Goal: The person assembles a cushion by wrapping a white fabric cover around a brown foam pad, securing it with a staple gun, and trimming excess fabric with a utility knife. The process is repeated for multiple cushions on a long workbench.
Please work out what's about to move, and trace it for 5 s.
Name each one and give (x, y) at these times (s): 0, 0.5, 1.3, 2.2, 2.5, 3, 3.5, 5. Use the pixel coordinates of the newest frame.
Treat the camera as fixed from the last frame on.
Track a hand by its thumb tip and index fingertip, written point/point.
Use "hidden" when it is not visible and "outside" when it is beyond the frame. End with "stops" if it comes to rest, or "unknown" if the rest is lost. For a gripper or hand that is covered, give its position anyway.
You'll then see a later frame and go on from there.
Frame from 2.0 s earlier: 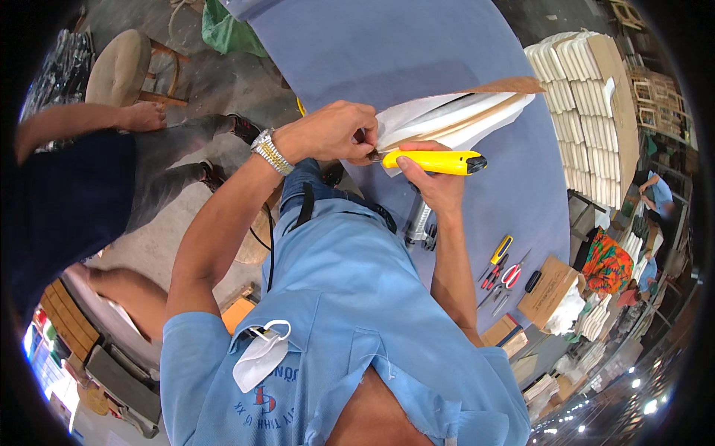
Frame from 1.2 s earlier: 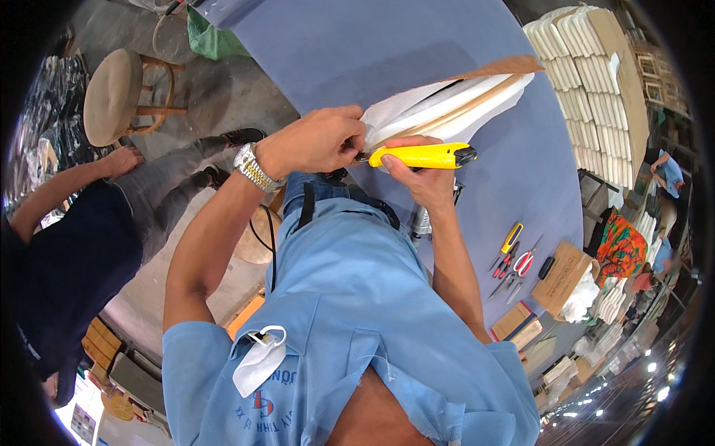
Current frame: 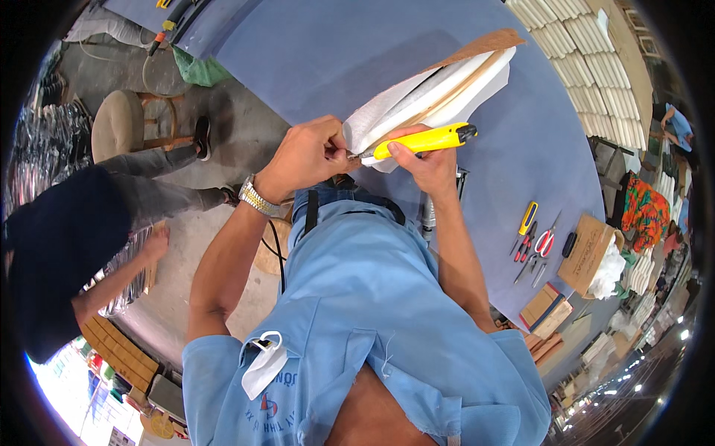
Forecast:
brown cushion with white lining: (431, 97) (429, 98) (426, 96) (428, 107) (425, 99) (429, 100) (426, 97) (414, 75)
yellow utility knife: (422, 140) (427, 145) (425, 146) (423, 163) (418, 158) (418, 155) (514, 170) (508, 187)
left hand: (341, 154)/(336, 149) (340, 137)/(341, 125) (335, 127)/(345, 118) (340, 139)/(350, 129) (337, 132)/(348, 122) (334, 135)/(346, 125) (328, 119)/(339, 108) (413, 73)/(389, 64)
right hand: (388, 148)/(391, 139) (395, 150)/(396, 140) (394, 148)/(394, 138) (390, 168)/(390, 155) (385, 165)/(386, 151) (388, 157)/(390, 147) (502, 162)/(495, 172) (441, 141)/(443, 118)

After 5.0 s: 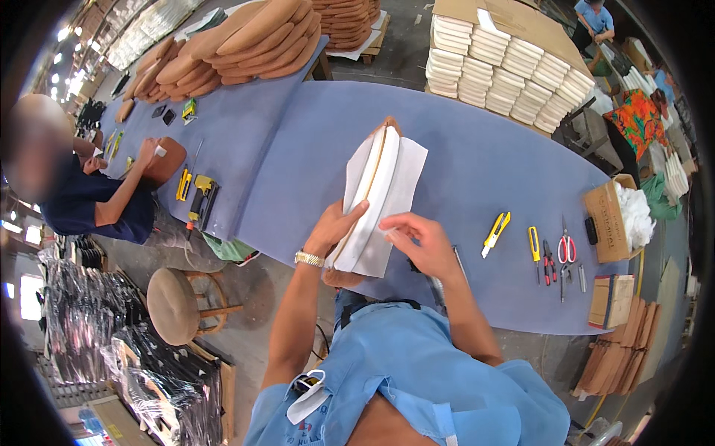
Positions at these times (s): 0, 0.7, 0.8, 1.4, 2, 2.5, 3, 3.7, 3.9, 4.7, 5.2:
brown cushion with white lining: (372, 201) (303, 199) (288, 199) (331, 233) (336, 242) (349, 221) (362, 227) (362, 233) (365, 235) (364, 235) (380, 275)
left hand: (366, 201)/(355, 201) (294, 234)/(285, 226) (280, 233)/(278, 225) (335, 270)/(340, 266) (272, 268)/(278, 273) (298, 277)/(311, 272) (317, 273)/(324, 273) (313, 280)/(324, 277) (310, 284)/(320, 283) (304, 287)/(315, 286) (302, 289)/(306, 292)
right hand: (389, 241)/(388, 224) (562, 415)/(552, 424) (498, 429)/(491, 433) outside (388, 207)/(400, 201) (406, 168)/(405, 160) (437, 177)/(431, 185) (419, 208)/(423, 205) (419, 215)/(422, 215) (426, 213)/(424, 223) (430, 232)/(432, 242)

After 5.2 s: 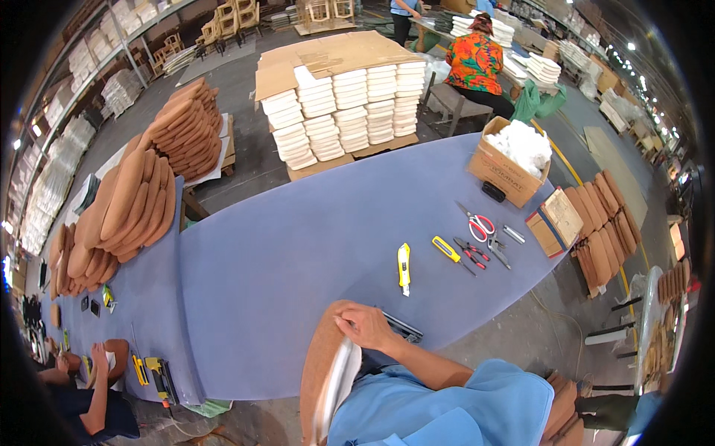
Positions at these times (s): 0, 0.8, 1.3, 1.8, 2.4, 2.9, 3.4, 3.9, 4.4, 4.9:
brown cushion with white lining: (331, 368) (330, 352) (328, 345) (323, 346) (323, 343) stops
left hand: (284, 412)/(290, 411) (357, 342)/(333, 320) (334, 332)/(333, 335) (352, 332)/(341, 317) (346, 342)/(335, 318) (351, 349)/(336, 319) (344, 348)/(338, 318) (341, 349)/(339, 319) (342, 348)/(339, 319) (343, 348)/(345, 323)
right hand: (338, 317)/(347, 322) (348, 324)/(355, 321) (352, 333)/(346, 316) (360, 328)/(359, 320) (349, 330)/(358, 332) (348, 328)/(355, 329) (350, 325)/(357, 330) (351, 327)/(357, 331) (352, 329)/(359, 332) (355, 329)/(364, 334)

